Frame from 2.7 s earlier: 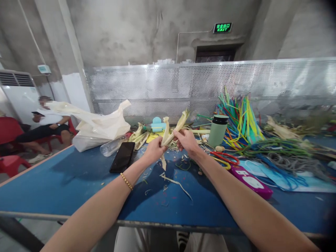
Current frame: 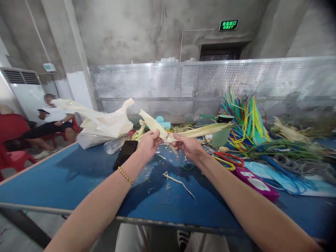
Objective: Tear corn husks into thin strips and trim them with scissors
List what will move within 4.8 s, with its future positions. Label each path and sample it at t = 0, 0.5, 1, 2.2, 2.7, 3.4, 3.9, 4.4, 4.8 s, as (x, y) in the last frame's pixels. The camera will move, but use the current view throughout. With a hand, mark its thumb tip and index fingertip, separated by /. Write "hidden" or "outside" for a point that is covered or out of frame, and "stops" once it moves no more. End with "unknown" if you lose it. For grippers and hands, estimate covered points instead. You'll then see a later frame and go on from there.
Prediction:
broad pale corn husk: (200, 132) (200, 132) (195, 130) (189, 130) (184, 133) (174, 135) (174, 132) (172, 132) (171, 133)
short ragged corn husk piece: (153, 124) (162, 115) (165, 121) (145, 126) hidden hidden hidden hidden hidden
left hand: (161, 130)/(161, 131) (170, 134)/(170, 136) (168, 134)/(166, 140) (151, 135)/(151, 132) (176, 146)/(174, 147) (171, 142)/(171, 145) (170, 140)/(172, 143) (167, 140)/(166, 140) (171, 141)/(170, 141)
right hand: (173, 135)/(171, 136) (172, 135)/(171, 137) (167, 139)/(168, 142) (169, 145)/(173, 148) (169, 152)/(169, 149) (172, 141)/(175, 144) (172, 139)/(175, 140) stops

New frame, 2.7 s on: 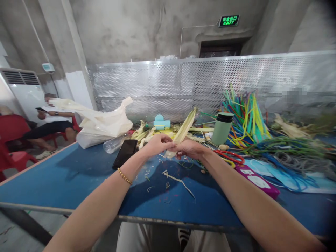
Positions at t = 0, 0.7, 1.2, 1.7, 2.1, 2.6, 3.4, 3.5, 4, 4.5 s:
broad pale corn husk: (183, 132) (173, 133) (172, 130) (171, 130) (170, 131) (171, 132) (170, 132) (170, 137) (167, 159) (167, 159)
tapered corn husk strip: hidden hidden hidden hidden hidden hidden (161, 123) (161, 123) (176, 126) (179, 124)
left hand: (175, 144)/(173, 145) (171, 141)/(170, 143) (170, 138)/(171, 141) (167, 138)/(165, 139) (170, 139)/(169, 139) (165, 140)/(168, 138) (160, 132)/(159, 135) (160, 132)/(159, 134) (169, 138)/(167, 141) (177, 145)/(172, 147)
right hand: (169, 150)/(168, 148) (171, 140)/(174, 142) (172, 137)/(175, 139) (172, 136)/(174, 139) (171, 136)/(172, 139) (170, 138)/(174, 141) (170, 137)/(177, 142) (169, 140)/(176, 145) (169, 134)/(174, 137) (174, 128)/(178, 134)

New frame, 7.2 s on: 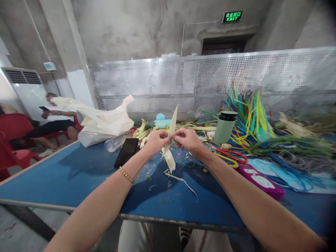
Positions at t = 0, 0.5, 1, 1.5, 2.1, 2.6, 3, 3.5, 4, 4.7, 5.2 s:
broad pale corn husk: (169, 159) (169, 159) (169, 159) (169, 159) (169, 159) (169, 159) (169, 159) (169, 159) (185, 121) (187, 150) (192, 158)
tapered corn husk strip: (172, 128) (180, 129) (149, 124) (159, 126) (182, 137) (191, 134) (189, 132) (185, 142) (181, 152) stops
green-tipped corn husk: hidden hidden hidden hidden hidden hidden hidden hidden hidden (165, 135) (174, 132)
left hand: (173, 139)/(170, 140) (176, 137)/(174, 139) (161, 128)/(160, 130) (167, 133)/(166, 134) (182, 147)/(180, 151) (181, 152)/(179, 154) (176, 146)/(176, 149) (150, 128)/(151, 128) (168, 147)/(168, 149) (155, 127)/(155, 134) (161, 134)/(160, 137)
right hand: (173, 138)/(173, 139) (177, 137)/(178, 137) (189, 123)/(191, 123) (201, 136)/(199, 141) (181, 124)/(179, 130) (199, 114)/(198, 118) (200, 112)/(198, 117) (171, 147)/(177, 155) (187, 127)/(186, 130) (187, 144)/(188, 144) (184, 142)/(184, 147)

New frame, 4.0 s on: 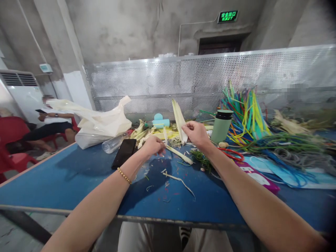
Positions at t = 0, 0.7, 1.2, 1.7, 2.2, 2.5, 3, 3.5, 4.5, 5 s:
broad pale corn husk: (180, 121) (184, 149) (189, 157) stops
green-tipped corn husk: hidden (162, 135) (171, 132) (179, 129) (184, 124) (177, 131) (172, 130) (172, 128) (169, 124) (169, 128)
narrow corn husk scrap: hidden hidden hidden (170, 174) (160, 159) (148, 162) (145, 165) stops
left hand: (165, 147)/(166, 149) (152, 128)/(152, 134) (158, 134)/(158, 137) (169, 170)/(158, 171) (164, 151)/(162, 154) (161, 143)/(155, 145) (172, 138)/(166, 142) (168, 133)/(166, 139) (167, 133)/(163, 140) (166, 135)/(161, 141)
right hand: (184, 127)/(183, 130) (184, 144)/(185, 143) (182, 142)/(182, 146) (178, 133)/(182, 135) (181, 131)/(182, 132) (177, 137)/(178, 139) (170, 138)/(175, 142) (168, 136)/(171, 139) (165, 139)/(170, 142) (170, 143)/(171, 144)

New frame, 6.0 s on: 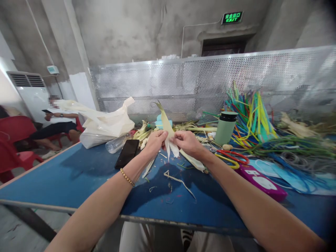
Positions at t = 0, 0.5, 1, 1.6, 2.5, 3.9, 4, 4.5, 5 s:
green-tipped corn husk: (168, 130) (169, 129) (162, 130) (153, 128) (175, 129) (172, 133) stops
right hand: (170, 140)/(176, 145) (170, 142)/(173, 144) (177, 139)/(178, 142) (204, 138)/(203, 142) (171, 140)/(176, 143) (172, 142)/(176, 143) (172, 142)/(176, 143) (173, 141)/(176, 142) (172, 136)/(172, 139)

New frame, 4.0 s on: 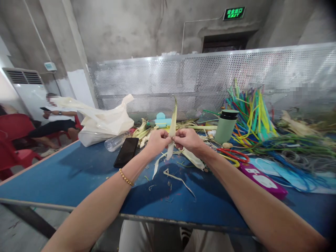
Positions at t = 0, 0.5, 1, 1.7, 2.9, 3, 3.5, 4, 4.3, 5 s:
green-tipped corn husk: (172, 131) (172, 130) (171, 129) (172, 134) (171, 132) (169, 132) (170, 135) (169, 136) (171, 133) (169, 156)
left hand: (170, 140)/(168, 141) (172, 139)/(170, 141) (173, 137)/(169, 139) (177, 136)/(172, 138) (171, 140)/(168, 140) (171, 140)/(169, 140) (171, 142)/(173, 141) (172, 135)/(167, 143) (170, 135)/(166, 142) (152, 154)/(149, 155)
right hand: (172, 140)/(176, 141) (173, 140)/(176, 140) (172, 134)/(172, 137) (175, 133)/(176, 136) (169, 137)/(175, 143) (168, 138)/(174, 143) (168, 135)/(174, 140) (165, 140)/(172, 141) (167, 142)/(175, 146) (167, 163)/(175, 162)

